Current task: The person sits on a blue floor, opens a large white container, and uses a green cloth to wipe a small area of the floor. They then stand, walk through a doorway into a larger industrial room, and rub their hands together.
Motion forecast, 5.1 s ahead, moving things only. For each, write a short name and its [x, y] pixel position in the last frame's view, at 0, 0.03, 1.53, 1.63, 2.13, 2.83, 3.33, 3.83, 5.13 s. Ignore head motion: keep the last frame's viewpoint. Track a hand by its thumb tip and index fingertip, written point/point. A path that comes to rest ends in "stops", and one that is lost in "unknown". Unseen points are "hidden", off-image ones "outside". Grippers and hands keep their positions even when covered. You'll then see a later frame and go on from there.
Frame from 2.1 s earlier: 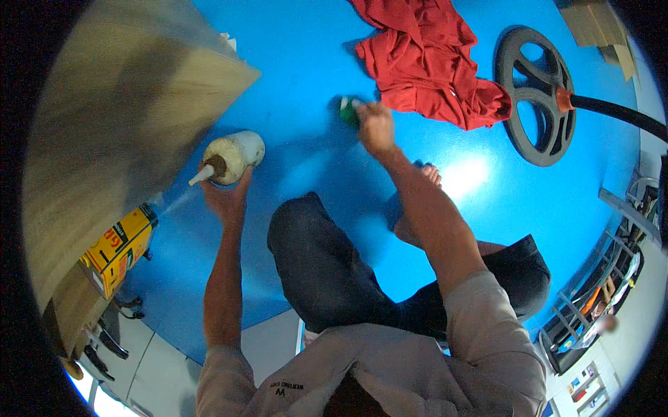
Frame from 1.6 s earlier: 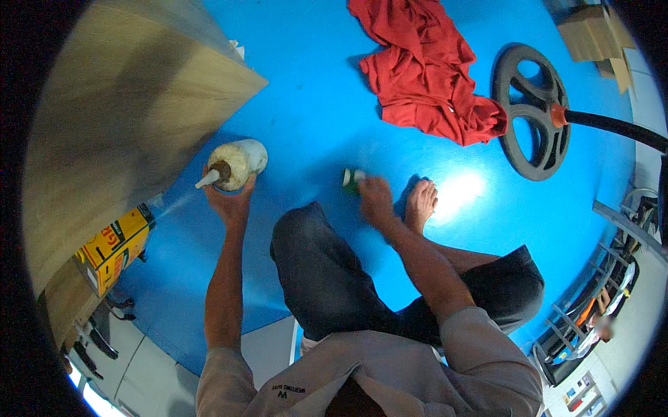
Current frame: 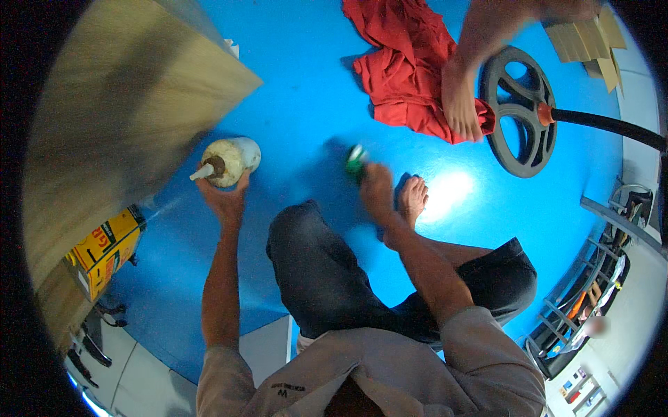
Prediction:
green cloth: [356, 163] [378, 141] outside outside outside [307, 39] outside [289, 5] [319, 57]
left hand: [249, 171]/[203, 163] [249, 172]/[204, 164] [315, 158]/[283, 115] [314, 160]/[282, 116] [300, 151]/[286, 124] [295, 141]/[288, 124] [292, 137]/[285, 123] stops
right hand: [375, 171]/[373, 157] [385, 154]/[385, 139] [360, 3]/outside outside [326, 6]/outside [316, 43]/[303, 34] outside [298, 12]/[285, 9] [328, 66]/[315, 62]

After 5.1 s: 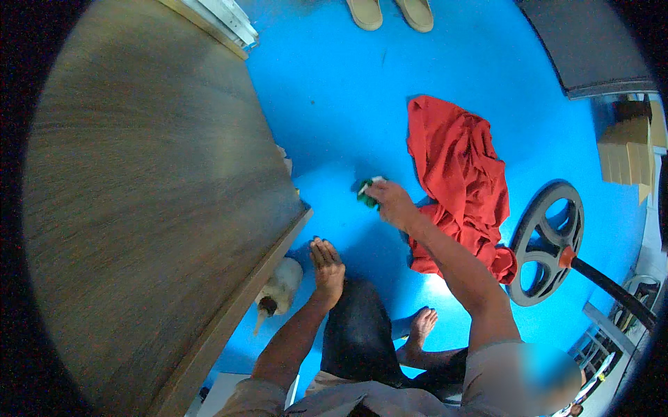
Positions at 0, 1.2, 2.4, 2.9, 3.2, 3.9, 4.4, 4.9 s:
green cloth: [369, 192] [359, 109] [356, 108] [360, 190] [379, 222] [433, 275] [392, 276] [404, 281]
left hand: [329, 259]/[325, 243] [333, 258]/[328, 243] [330, 258]/[325, 245] [330, 253]/[322, 240] [345, 271]/[328, 234] [350, 290]/[344, 269] [285, 302]/[276, 292] [283, 302]/[277, 292]
right hand: [376, 205]/[365, 197] [371, 113]/[360, 101] [359, 120]/[352, 106] [368, 205]/[355, 191] [386, 223]/[380, 208] [436, 282]/[443, 264] [398, 286]/[394, 275] [407, 291]/[408, 282]

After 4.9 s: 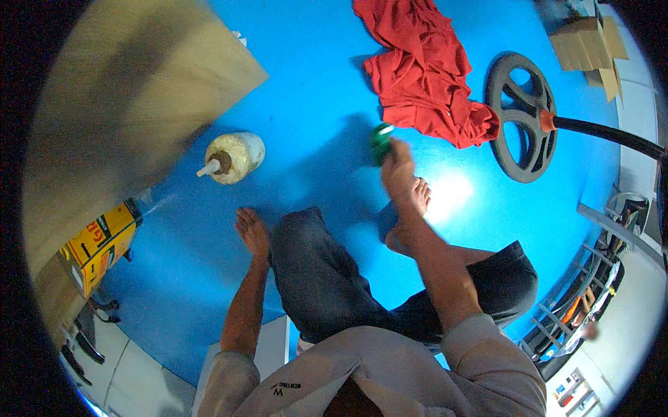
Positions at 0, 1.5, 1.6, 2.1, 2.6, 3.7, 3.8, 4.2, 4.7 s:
green cloth: [382, 143] [363, 159] [406, 139] [348, 177] [349, 178] [323, 201] [389, 156] [328, 203] [325, 214]
right hand: [388, 156]/[387, 143] [371, 171]/[367, 161] [408, 151]/[409, 138] [355, 189]/[352, 179] [357, 185]/[356, 177] [332, 208]/[332, 197] [386, 164]/[389, 158] [336, 215]/[330, 203] [332, 227]/[325, 217]

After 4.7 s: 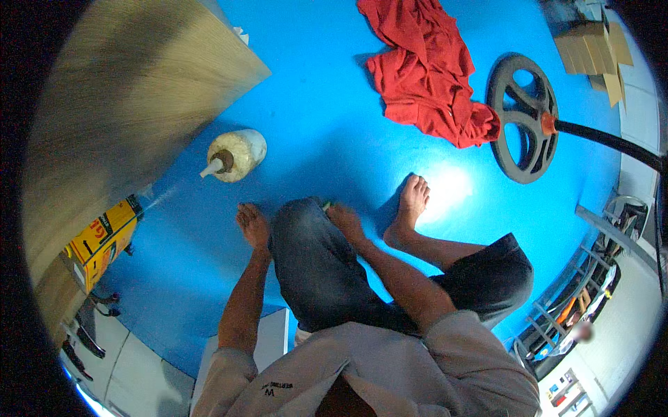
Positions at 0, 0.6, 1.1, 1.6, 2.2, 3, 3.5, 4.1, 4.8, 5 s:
green cloth: [328, 206] [353, 163] [352, 156] [358, 150] [385, 129] [306, 186] [459, 144] [356, 28] [404, 134] [469, 157]
left hand: [254, 216]/[245, 204] [255, 209]/[247, 199] [258, 209]/[250, 199] [261, 210]/[253, 198] [257, 215]/[247, 204] [257, 208]/[239, 198] [282, 210]/[254, 195] [292, 215]/[261, 198] [283, 213]/[259, 198] [283, 215]/[256, 199]
right hand: [334, 220]/[328, 210] [361, 173]/[360, 163] [358, 168]/[356, 158] [363, 162]/[360, 151] [391, 137]/[387, 124] [315, 203]/[307, 188] [461, 134]/[459, 118] [365, 30]/[357, 20] [405, 127]/[400, 114] [477, 150]/[465, 116]

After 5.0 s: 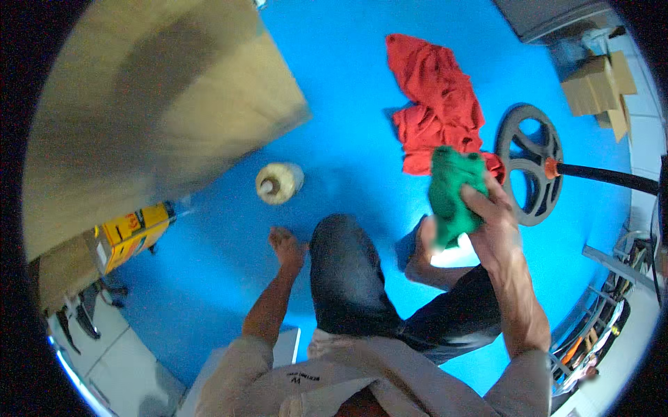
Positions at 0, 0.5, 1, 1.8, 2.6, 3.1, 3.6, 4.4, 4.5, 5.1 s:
green cloth: [456, 194] [451, 217] [411, 263] [403, 276] [461, 247] [601, 275] [655, 209] hidden hidden hidden
white plastic squeeze bottle: [280, 182] [280, 182] [280, 182] [274, 186] outside hidden hidden hidden hidden hidden
left hand: [304, 246]/[282, 229] [300, 252]/[278, 234] [296, 228]/[253, 215] [287, 185]/[239, 194] outside unknown
right hand: [461, 188]/[455, 166] [460, 215]/[456, 196] [414, 257]/[409, 249] [407, 270]/[402, 267] [472, 237]/[466, 227] [608, 273]/[605, 258] [657, 212]/[655, 197] unknown

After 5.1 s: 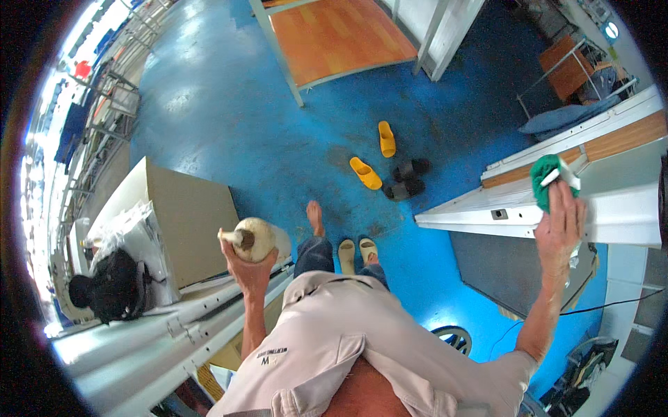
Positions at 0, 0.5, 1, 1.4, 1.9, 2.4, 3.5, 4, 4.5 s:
green cloth: [551, 180] [578, 177] [579, 197] [577, 163] [578, 173] [581, 193] [566, 193] [566, 185] [576, 169]
white plastic squeeze bottle: [258, 242] [268, 124] [272, 107] [276, 104] [274, 111] [289, 111] [421, 59] [451, 63] [426, 59]
left hand: [272, 249]/[223, 229] [275, 143]/[251, 102] [279, 125]/[260, 88] [286, 119]/[263, 88] [283, 127]/[262, 95] [294, 127]/[276, 91] [422, 73]/[413, 34] [449, 77]/[447, 39] [428, 74]/[419, 37]
right hand: [556, 200]/[556, 180] [575, 196]/[584, 175] [572, 220]/[583, 202] [578, 176]/[582, 167] [578, 185]/[583, 175] [577, 214]/[587, 192] [554, 196]/[569, 194] [553, 186]/[569, 185] [570, 170]/[583, 180]

